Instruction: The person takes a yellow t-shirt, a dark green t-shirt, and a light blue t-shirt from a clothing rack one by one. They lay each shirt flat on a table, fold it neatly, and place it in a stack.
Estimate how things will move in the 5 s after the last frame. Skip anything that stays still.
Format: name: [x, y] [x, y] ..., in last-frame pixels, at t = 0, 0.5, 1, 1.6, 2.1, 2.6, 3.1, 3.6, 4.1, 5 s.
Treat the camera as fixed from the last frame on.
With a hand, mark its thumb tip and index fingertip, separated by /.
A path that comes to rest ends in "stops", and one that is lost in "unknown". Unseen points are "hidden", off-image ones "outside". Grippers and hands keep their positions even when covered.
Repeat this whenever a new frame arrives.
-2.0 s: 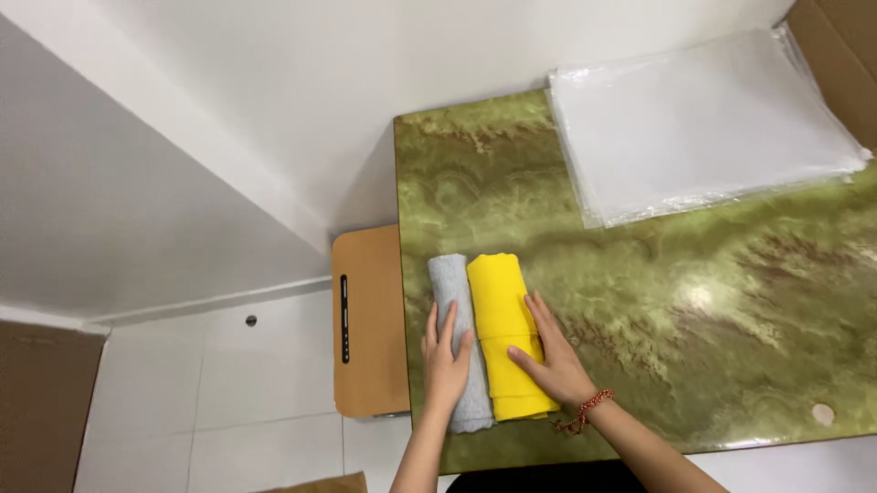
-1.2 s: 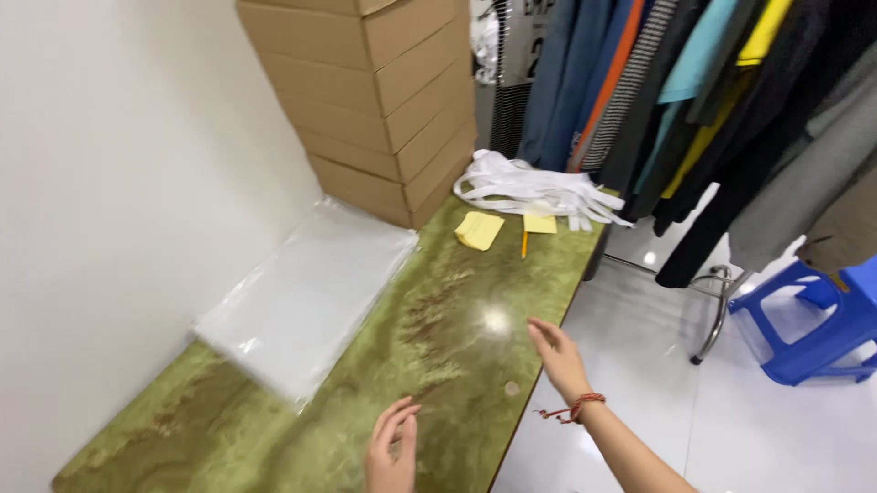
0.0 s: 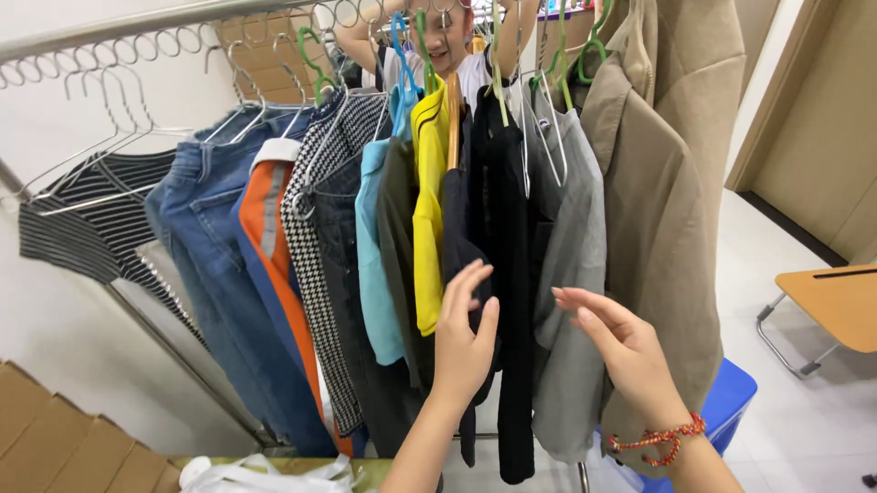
yellow polo shirt with black trim: [429, 212] [429, 212] [429, 212] [441, 246] [465, 242] [469, 277] [476, 287] [512, 302] [565, 362] [718, 450]
left hand: [492, 300]/[492, 269] [493, 268]/[472, 233] [466, 235]/[452, 212] [430, 166]/[439, 158] [469, 171]/[452, 156] [464, 197]/[444, 198] [458, 223]/[448, 211] [464, 213]/[479, 222] [573, 270]/[569, 262] [839, 392]/[768, 434]
right hand: [580, 312]/[561, 294] [476, 223]/[483, 181] [464, 207]/[472, 180] [462, 185]/[456, 167] [470, 206]/[471, 188] [469, 217]/[474, 212] [471, 223]/[473, 216] [531, 234]/[531, 223] [616, 277]/[627, 229] [819, 376]/[804, 337]

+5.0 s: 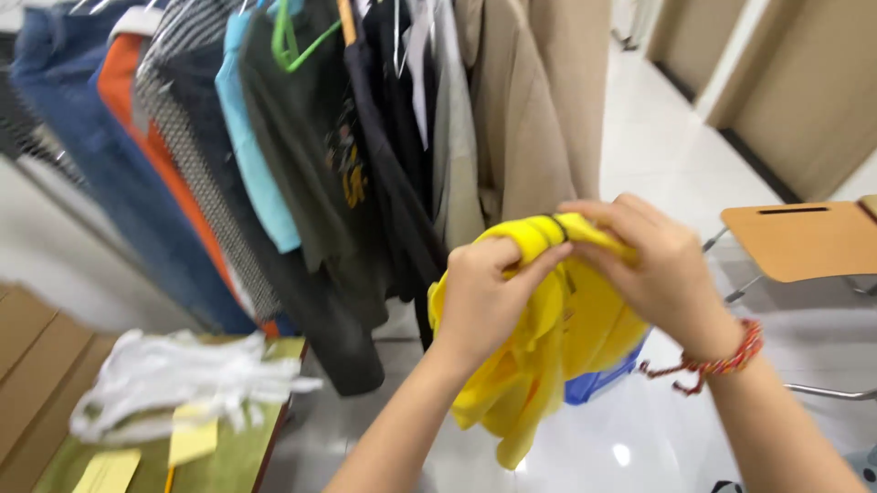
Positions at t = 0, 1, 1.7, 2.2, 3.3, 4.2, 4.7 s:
yellow polo shirt with black trim: [545, 329] [609, 419] [524, 436] [510, 429] outside [553, 475] [568, 457]
left hand: [567, 250]/[501, 282] [456, 366]/[463, 356] [432, 351]/[437, 352] [480, 376]/[496, 395] [499, 441]/[514, 412] [479, 423]/[467, 377] [539, 489]/[491, 425]
right hand: [573, 243]/[567, 209] [748, 247]/[739, 244] [578, 334]/[552, 347] [526, 375]/[525, 374] [535, 433]/[547, 402] [558, 367]/[554, 330] [572, 371]/[563, 338]

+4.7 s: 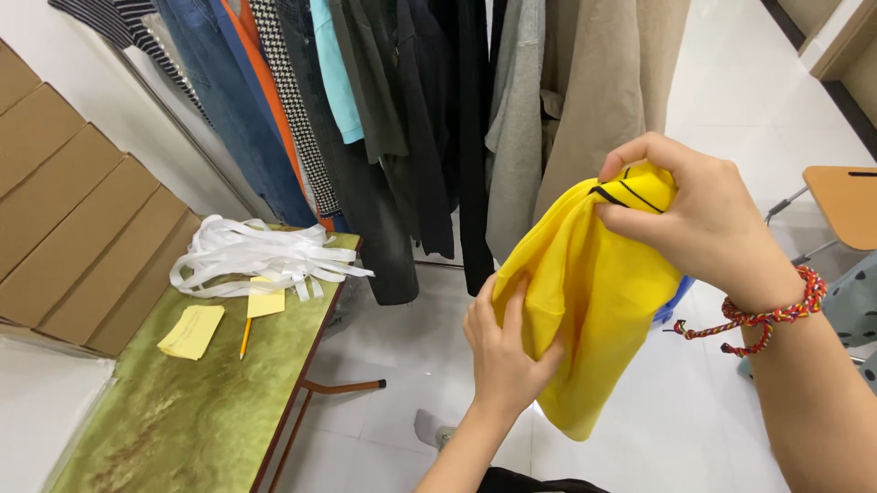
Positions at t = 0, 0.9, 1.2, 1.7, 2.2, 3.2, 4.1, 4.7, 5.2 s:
yellow polo shirt with black trim: [592, 294] [408, 401] [328, 473] outside outside outside outside outside outside
left hand: [561, 336]/[525, 278] [279, 483]/[276, 474] outside outside outside outside outside outside/[10, 478] outside
right hand: [609, 212]/[605, 184] [447, 290]/[433, 268] [381, 348]/[363, 326] [104, 474]/[19, 481] outside outside outside outside outside

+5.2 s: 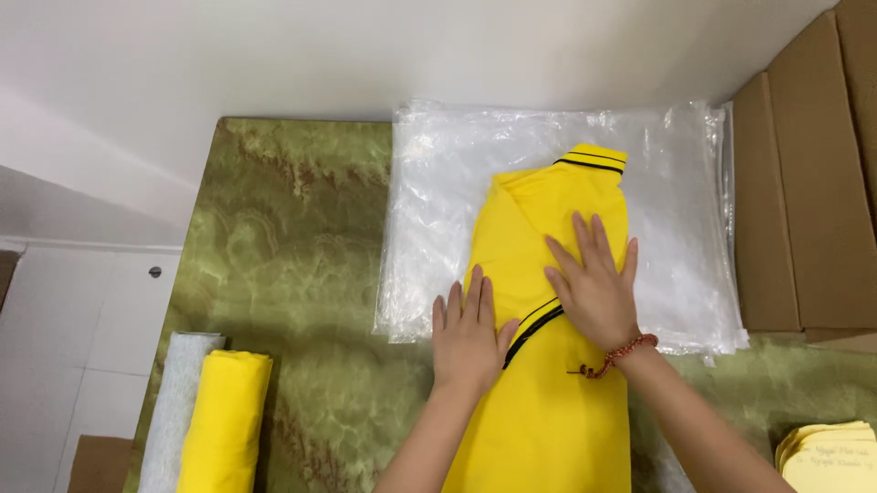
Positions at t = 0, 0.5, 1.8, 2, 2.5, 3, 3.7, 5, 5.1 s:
yellow polo shirt with black trim: [548, 349] [546, 310] [535, 367] [534, 388] [532, 430] [530, 472] [530, 492] outside [531, 491]
left hand: [516, 313]/[486, 281] [510, 209]/[479, 186] [481, 297]/[493, 290] [482, 332]/[491, 322] [476, 329]/[488, 291] [484, 416]/[482, 391] [474, 401]/[479, 367] [472, 422]/[486, 391] [471, 409]/[488, 384]
right hand: [553, 262]/[552, 235] [604, 166]/[604, 177] [597, 307]/[597, 289] [611, 342]/[605, 320] [595, 354]/[598, 295] [593, 422]/[601, 368] [575, 446]/[589, 373] [583, 461]/[590, 401] [586, 433]/[596, 381]

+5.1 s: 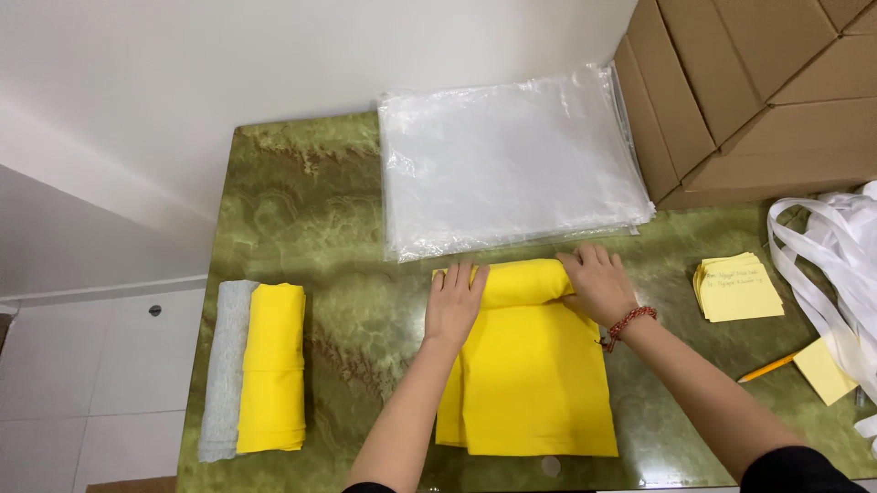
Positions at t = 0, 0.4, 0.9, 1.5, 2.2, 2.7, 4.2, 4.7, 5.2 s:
yellow polo shirt with black trim: [528, 349] [526, 358] [526, 364] [529, 406] [523, 412] [496, 406] [296, 367] [319, 361] [319, 361]
left hand: [471, 295]/[480, 270] [482, 320]/[485, 299] [482, 345]/[484, 294] [480, 385]/[486, 364] [484, 391]/[478, 344] [484, 419]/[480, 384] [347, 399]/[308, 380] [420, 421]/[412, 392] [574, 450]/[592, 431]
right hand: [561, 302]/[560, 261] [562, 309]/[561, 278] [563, 338]/[561, 291] [569, 388]/[574, 355] [559, 382]/[562, 334] [537, 406]/[555, 375] [328, 356]/[352, 307] [443, 387]/[450, 363] [749, 486]/[773, 459]

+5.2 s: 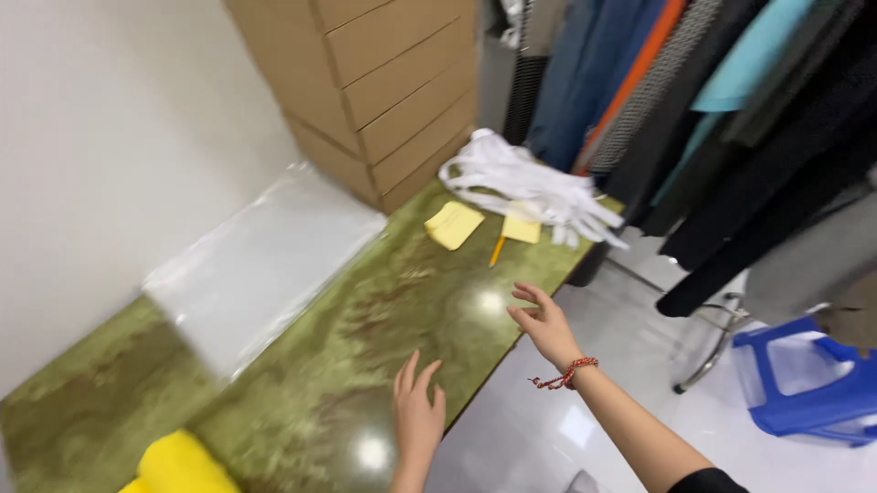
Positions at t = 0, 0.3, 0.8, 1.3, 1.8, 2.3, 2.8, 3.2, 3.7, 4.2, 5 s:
dark green t-shirt: [774, 89] [774, 89] [774, 89] [774, 89] [821, 67] [819, 77] [805, 106] [800, 108] [801, 125] [811, 182] [849, 263]
left hand: [438, 385]/[441, 363] [570, 327]/[575, 306] [820, 192]/[809, 227] outside outside outside outside outside outside outside outside
right hand: [512, 308]/[517, 287] [712, 246]/[723, 227] outside outside outside outside outside outside outside outside outside

